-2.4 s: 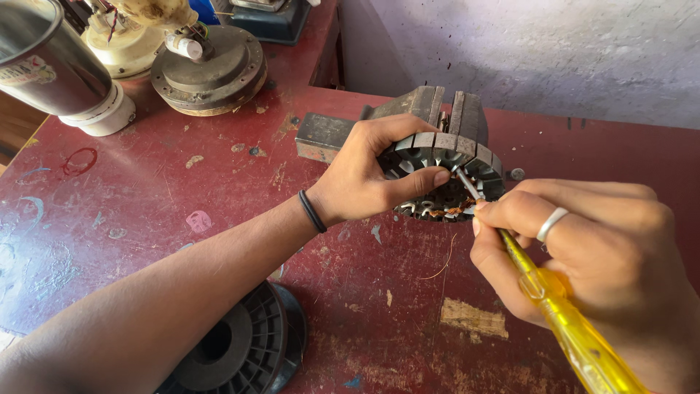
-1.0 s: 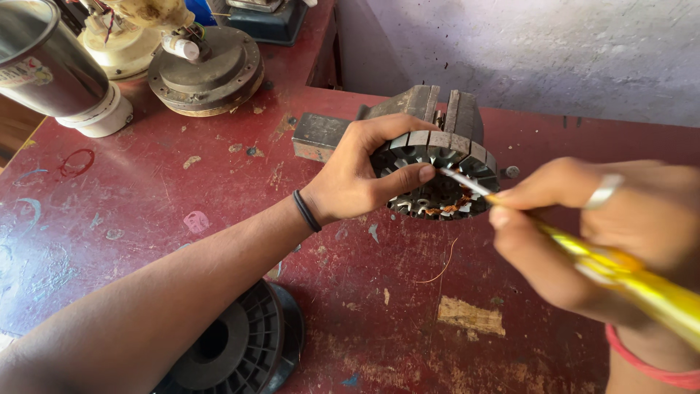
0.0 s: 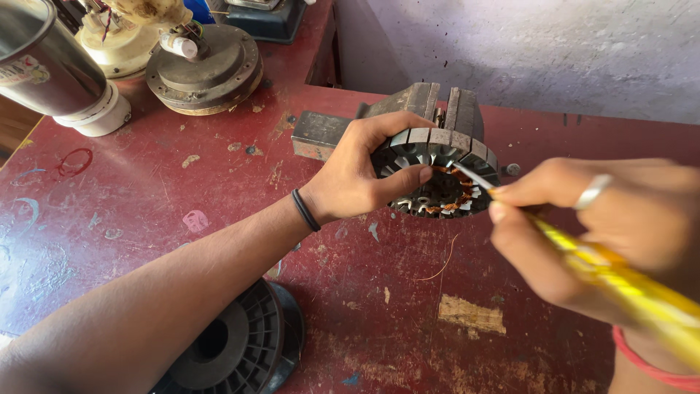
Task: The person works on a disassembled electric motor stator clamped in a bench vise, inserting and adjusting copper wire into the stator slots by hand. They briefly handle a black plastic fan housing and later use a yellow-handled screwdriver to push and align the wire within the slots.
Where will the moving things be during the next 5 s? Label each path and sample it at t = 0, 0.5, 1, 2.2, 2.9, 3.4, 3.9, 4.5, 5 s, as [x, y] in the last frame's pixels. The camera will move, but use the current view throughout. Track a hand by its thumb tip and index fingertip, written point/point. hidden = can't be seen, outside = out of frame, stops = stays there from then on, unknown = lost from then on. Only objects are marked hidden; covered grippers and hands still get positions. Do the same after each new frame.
yellow-handled screwdriver: [585, 260] [607, 215] [602, 167] [607, 192] [611, 264] [576, 259] [631, 97] [582, 86] [559, 82]
left hand: [427, 175]/[438, 143] [429, 173]/[436, 145] [428, 177]/[436, 147] [439, 179]/[441, 149] [439, 181]/[439, 150] [438, 178]/[435, 148] [453, 188]/[443, 104] [444, 183]/[448, 101] [461, 188]/[452, 105]
right hand: [510, 206]/[517, 205] [524, 189]/[524, 192] [538, 152]/[537, 166] [552, 173]/[553, 174] [519, 210]/[527, 204] [501, 198]/[504, 201] [616, 113]/[615, 109] [556, 85]/[538, 117] [539, 92]/[516, 116]

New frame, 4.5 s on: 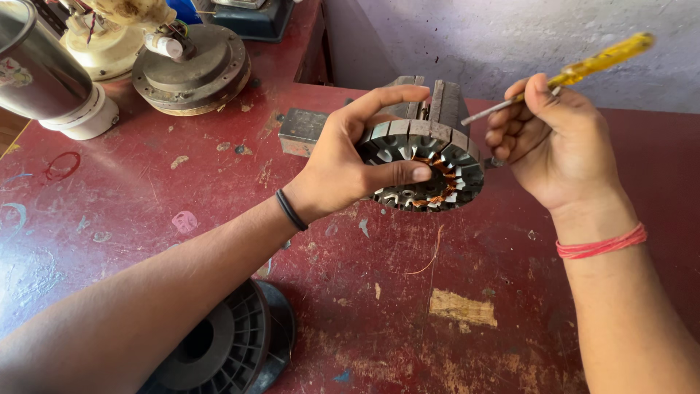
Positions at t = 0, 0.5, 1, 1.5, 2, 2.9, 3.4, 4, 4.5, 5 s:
yellow-handled screwdriver: [563, 78] [539, 74] [531, 72] [512, 69] [581, 162] [564, 277] [596, 279] [561, 282] [657, 111] [524, 143]
left hand: [428, 177]/[429, 95] [445, 182]/[432, 98] [448, 183]/[437, 102] [434, 187]/[438, 100] [416, 178]/[444, 83] [426, 183]/[450, 118] [424, 172]/[446, 114] [426, 176]/[448, 113] [404, 154]/[431, 117] [394, 150]/[414, 124]
right hand: [538, 77]/[522, 109] [521, 84]/[499, 109] [506, 83]/[493, 112] [482, 89]/[475, 112] [626, 155]/[583, 159] [491, 207]/[509, 198] [515, 209]/[530, 194] [492, 210]/[504, 201] outside/[675, 101] [532, 171]/[542, 185]

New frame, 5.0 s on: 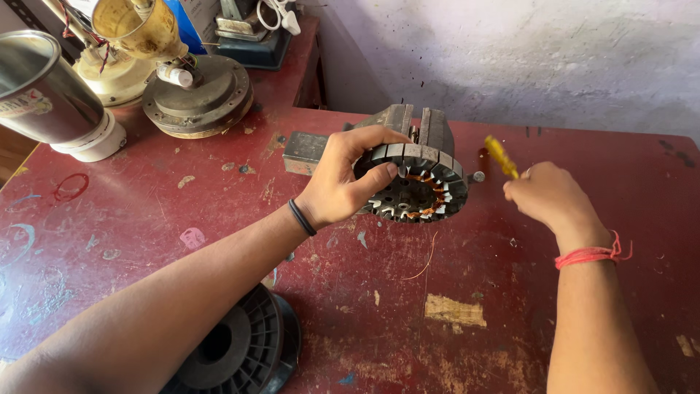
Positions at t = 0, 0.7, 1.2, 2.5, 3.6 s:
yellow-handled screwdriver: [504, 162] [478, 173] stops
thin copper wire: [428, 264] [428, 264] [421, 274] [425, 264] [421, 324]
left hand: [390, 170]/[407, 147] [390, 174]/[398, 160] [395, 178]/[396, 164] [398, 194]/[416, 188] [367, 189]/[362, 176]
right hand: [514, 187]/[523, 199] [452, 189]/[459, 185] [420, 208]/[426, 209] [464, 197]/[465, 188] [414, 267]/[428, 277]

